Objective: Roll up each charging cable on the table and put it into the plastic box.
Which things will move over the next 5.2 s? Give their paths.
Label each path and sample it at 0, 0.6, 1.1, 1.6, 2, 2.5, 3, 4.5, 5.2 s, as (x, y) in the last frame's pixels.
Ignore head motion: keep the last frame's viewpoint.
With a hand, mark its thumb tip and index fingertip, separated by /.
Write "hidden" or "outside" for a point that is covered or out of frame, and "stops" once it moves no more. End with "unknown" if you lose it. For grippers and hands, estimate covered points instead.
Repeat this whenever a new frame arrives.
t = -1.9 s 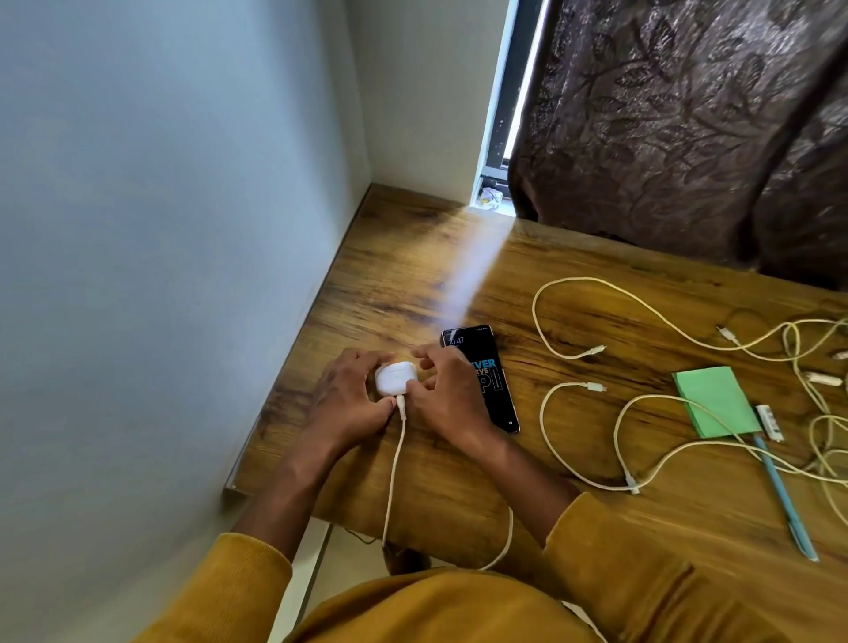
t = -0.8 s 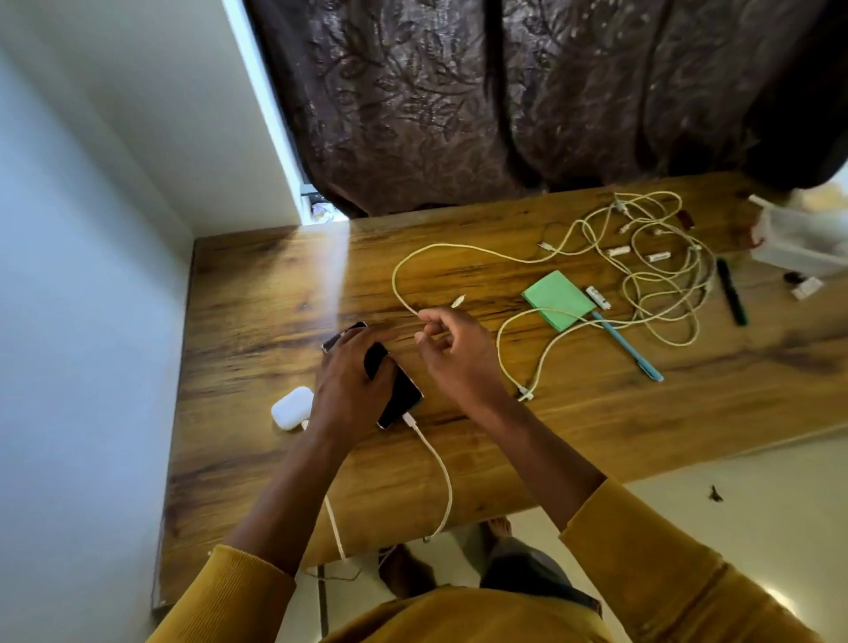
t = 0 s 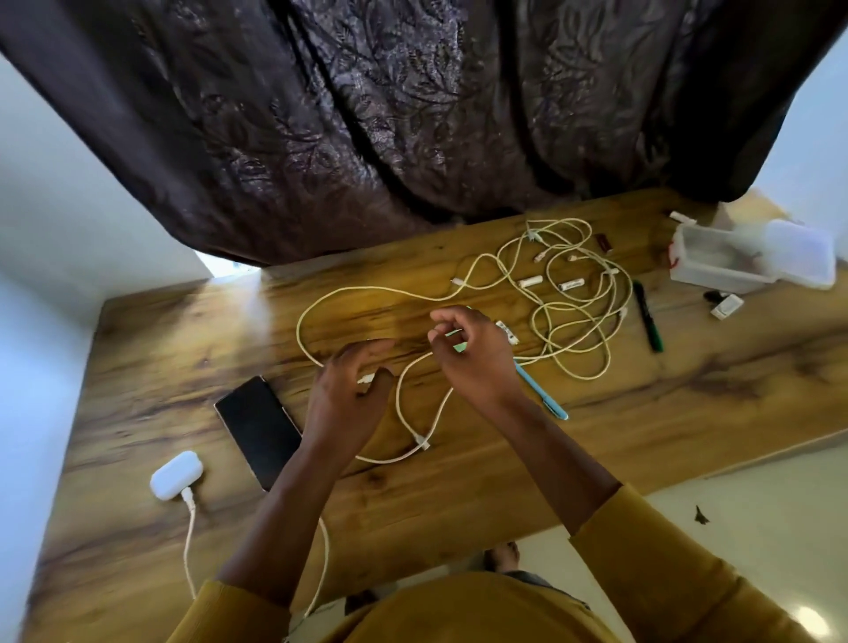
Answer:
clear plastic box with red latch: (718, 260) (718, 260) (718, 260) (718, 260) (718, 260) (718, 260) (718, 260) (676, 238) (687, 239)
left hand: (385, 370)/(393, 339) (456, 342)/(454, 315) (470, 362)/(463, 339) (406, 379)/(419, 349) (401, 384)/(413, 355) (469, 337)/(476, 318) (633, 299)/(633, 287) (670, 253)/(659, 239) (676, 257)/(680, 243)
right hand: (433, 331)/(434, 312) (500, 310)/(495, 293) (524, 318)/(518, 302) (456, 357)/(451, 342) (416, 388)/(415, 373) (506, 328)/(503, 316) (678, 305)/(667, 296) (714, 279)/(692, 253) (708, 280)/(695, 263)

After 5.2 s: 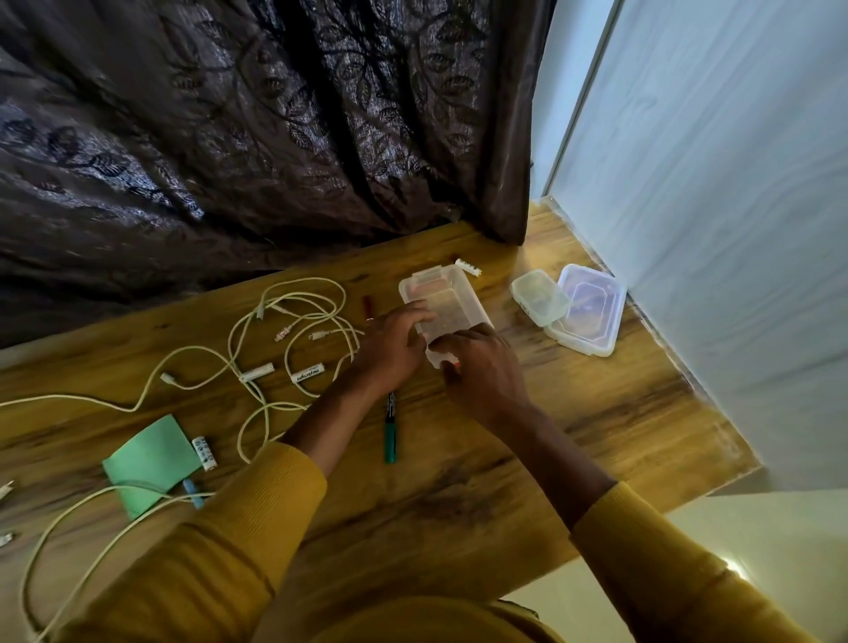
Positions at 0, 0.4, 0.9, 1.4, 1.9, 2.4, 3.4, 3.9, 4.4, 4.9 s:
pale yellow charging cable: (148, 489) (148, 489) (148, 489) (148, 489) (73, 495) (61, 435) (136, 318) (94, 233) (216, 252) (184, 386)
left hand: (424, 333)/(435, 312) (364, 386)/(367, 354) (205, 493)/(215, 460) (37, 565)/(22, 538) outside/(2, 557) outside (129, 399)/(132, 411) (74, 334)/(89, 318) (180, 390)/(200, 364) (155, 418)/(143, 396)
right hand: (447, 369)/(432, 347) (428, 381)/(415, 357) (274, 465)/(259, 443) (113, 530)/(108, 503) (40, 574)/(44, 544) outside (48, 401)/(3, 403) (54, 354)/(2, 349) (154, 295)/(135, 285) (184, 381)/(172, 376)

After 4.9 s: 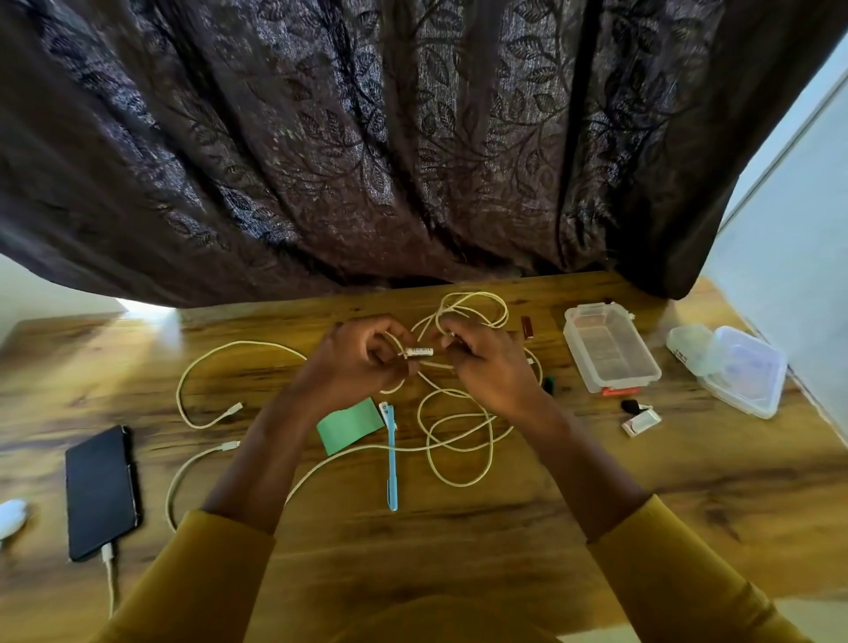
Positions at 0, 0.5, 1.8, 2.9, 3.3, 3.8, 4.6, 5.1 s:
pale yellow charging cable: (413, 351) (415, 298) (458, 255) (416, 321) (409, 284) (432, 255) (411, 285) (457, 251)
left hand: (418, 365)/(415, 346) (393, 313)/(401, 314) (429, 349)/(447, 340) (393, 292)/(395, 292) (372, 252)/(338, 224) (396, 278)/(415, 299) (346, 236)/(380, 250) (427, 326)/(447, 329)
right hand: (446, 342)/(430, 337) (440, 307)/(416, 330) (459, 269)/(438, 244) (409, 342)/(432, 360) (429, 279)/(430, 317) (450, 248)/(440, 284) (429, 308)/(440, 345) (482, 229)/(454, 239)

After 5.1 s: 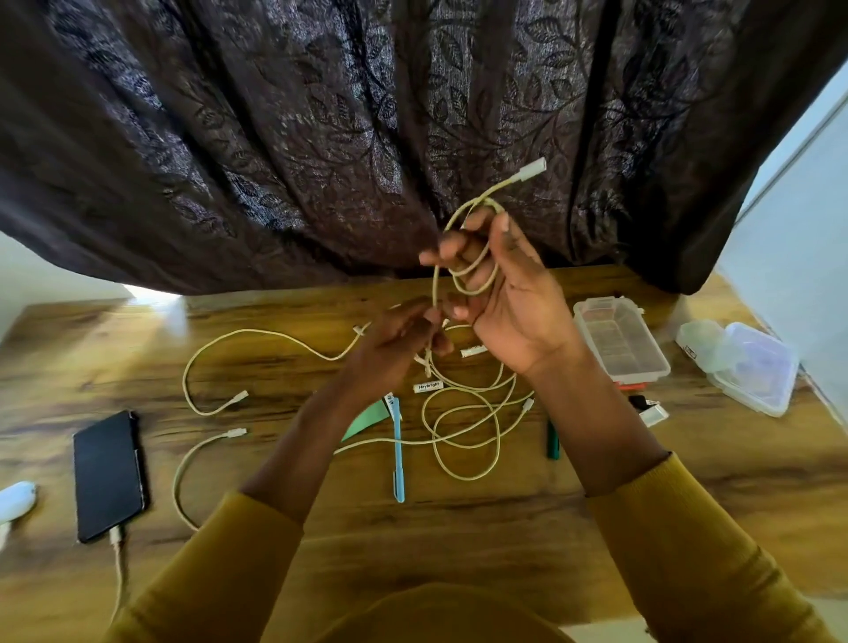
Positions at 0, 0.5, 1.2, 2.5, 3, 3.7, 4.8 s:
pale yellow charging cable: (466, 241) (454, 245) (473, 249) (422, 296) (474, 235) (439, 302) (463, 300)
left hand: (436, 317)/(456, 321) (458, 340)/(467, 334) (459, 307)/(459, 308) (415, 249)/(419, 261) (424, 305)/(448, 309) (437, 306)/(449, 294) (435, 327)/(453, 329)
right hand: (495, 218)/(465, 228) (444, 248)/(429, 259) (465, 249)/(447, 232) (436, 301)/(448, 343) (512, 223)/(488, 256) (460, 266)/(443, 321) (483, 278)/(501, 324)

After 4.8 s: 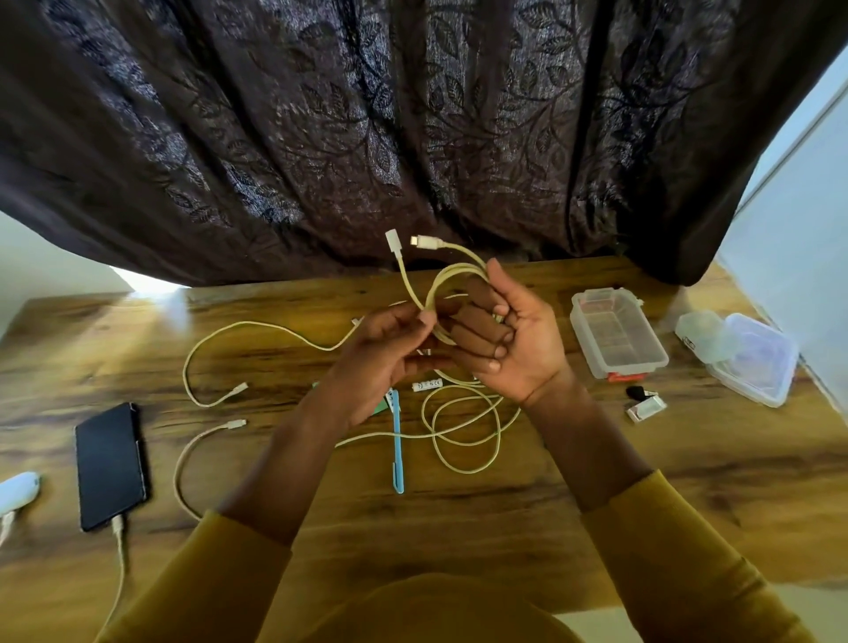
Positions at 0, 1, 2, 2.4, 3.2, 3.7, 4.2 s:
pale yellow charging cable: (458, 289) (448, 319) (427, 312) (423, 322) (434, 314) (437, 317) (435, 328)
left hand: (430, 316)/(449, 318) (423, 318)/(423, 333) (398, 302)/(410, 319) (393, 327)/(411, 331) (417, 323)/(417, 344) (415, 310)/(413, 326) (406, 308)/(395, 261)
right hand: (478, 267)/(496, 313) (479, 298)/(439, 303) (440, 302)/(423, 290) (439, 314)/(423, 280) (452, 284)/(452, 292) (440, 298)/(434, 282) (439, 304)/(438, 290)

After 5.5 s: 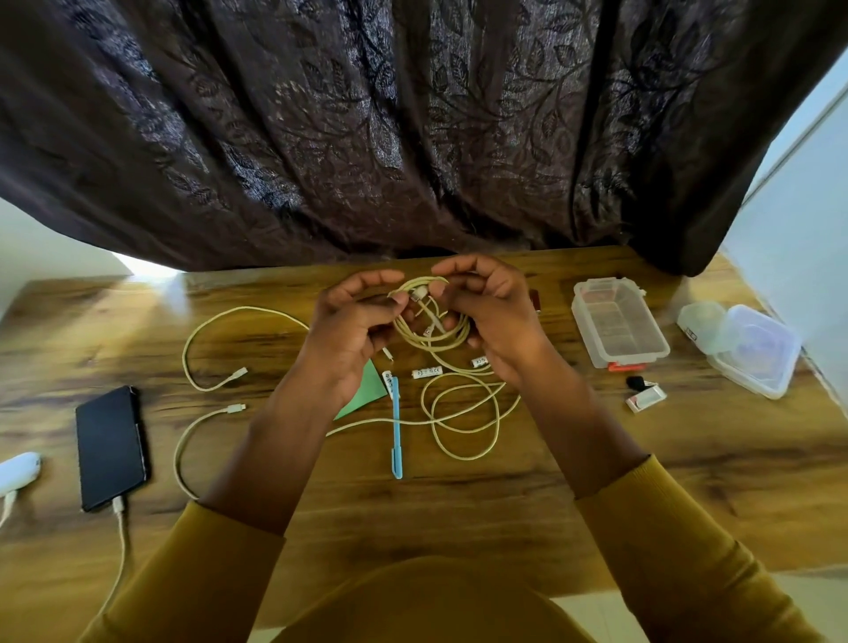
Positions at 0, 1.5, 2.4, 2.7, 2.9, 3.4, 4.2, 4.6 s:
pale yellow charging cable: (431, 314) (433, 325) (431, 332) (431, 326) (441, 325) (449, 338) (607, 328) (627, 308)
left hand: (404, 306)/(405, 282) (407, 312)/(413, 294) (417, 299)/(409, 305) (415, 288)/(401, 275) (425, 300)/(418, 285) (433, 320)/(433, 312) (578, 310)/(583, 303) (604, 312)/(601, 298)
right hand: (436, 288)/(437, 273) (441, 305)/(436, 287) (435, 312)/(428, 291) (437, 298)/(432, 276) (450, 290)/(439, 274) (470, 340)/(471, 318) (628, 333)/(632, 319) (645, 299)/(639, 292)

